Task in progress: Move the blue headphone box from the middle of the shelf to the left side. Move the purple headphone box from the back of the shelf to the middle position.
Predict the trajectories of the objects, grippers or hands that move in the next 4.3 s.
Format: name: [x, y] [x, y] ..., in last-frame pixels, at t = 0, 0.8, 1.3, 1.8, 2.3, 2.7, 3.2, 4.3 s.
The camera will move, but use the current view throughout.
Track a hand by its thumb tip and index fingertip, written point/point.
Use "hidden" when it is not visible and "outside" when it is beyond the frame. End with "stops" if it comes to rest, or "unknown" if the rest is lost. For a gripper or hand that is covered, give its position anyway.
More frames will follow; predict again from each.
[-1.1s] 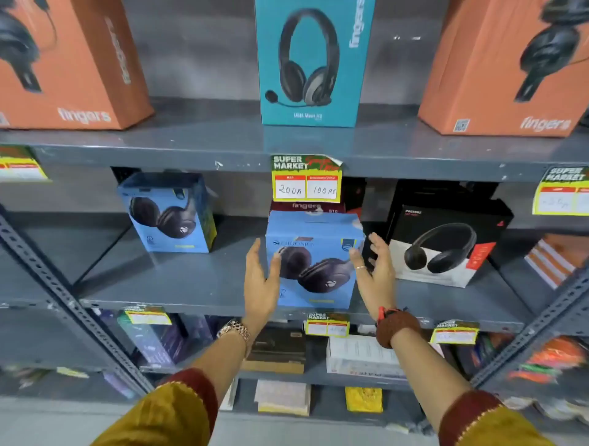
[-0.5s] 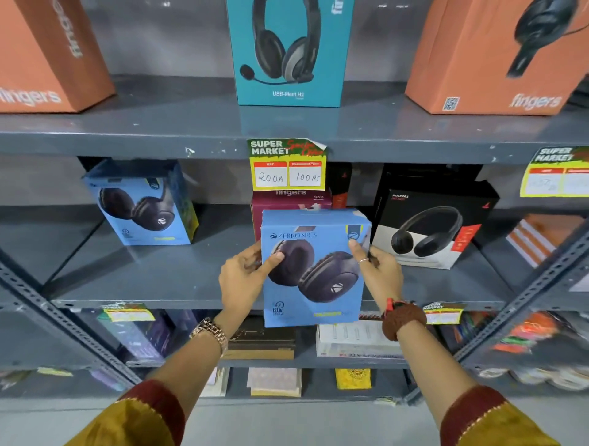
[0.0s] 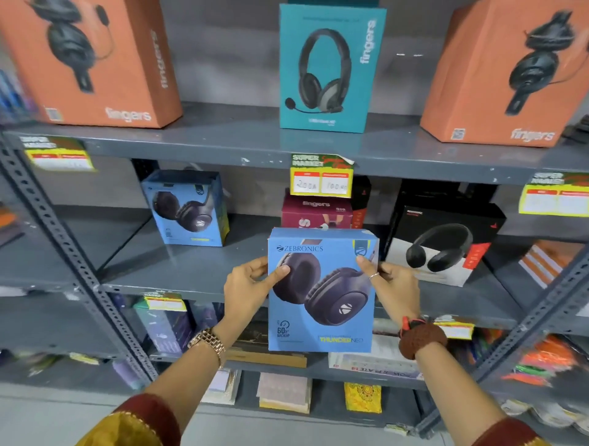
blue Zebronics headphone box: [321, 292] [162, 232] stops
purple Fingers headphone box: [316, 215] [316, 215] [316, 215] [316, 215] [314, 235] [291, 253] [244, 238] [247, 240]
left hand: [287, 267]/[279, 258] [131, 228]/[122, 228] [117, 225]/[109, 214] [265, 239]/[263, 225] [282, 245]/[279, 224] [243, 257]/[250, 229] [203, 258]/[206, 226] [319, 265]/[331, 248]
right hand: [360, 257]/[377, 288] [180, 219]/[191, 227] [226, 250]/[235, 242] [344, 248]/[353, 243] [344, 231]/[347, 229] [329, 237]/[336, 234] [274, 236]/[277, 226] [421, 274]/[426, 269]

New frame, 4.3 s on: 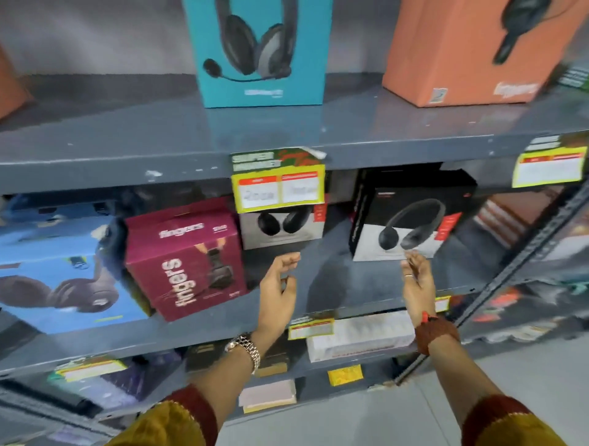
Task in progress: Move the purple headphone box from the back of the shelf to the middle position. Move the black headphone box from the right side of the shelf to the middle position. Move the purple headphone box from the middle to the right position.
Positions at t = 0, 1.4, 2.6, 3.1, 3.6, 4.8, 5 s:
purple Fingers headphone box: [189, 264] [189, 264] [189, 264] [193, 266] [295, 310] [427, 233] [428, 232]
black and white headphone box: [410, 221] [411, 282] [306, 242] [319, 236] stops
left hand: [289, 281]/[300, 257] [363, 261]/[341, 245] [208, 308]/[209, 286] [125, 264]/[129, 259] [255, 349]/[242, 305] [411, 220]/[411, 221] [378, 227]/[371, 217]
right hand: [404, 265]/[406, 256] [476, 250]/[464, 254] [335, 283]/[332, 292] [222, 249]/[232, 237] [362, 271]/[354, 294] [492, 221]/[483, 216] [503, 211]/[501, 197]

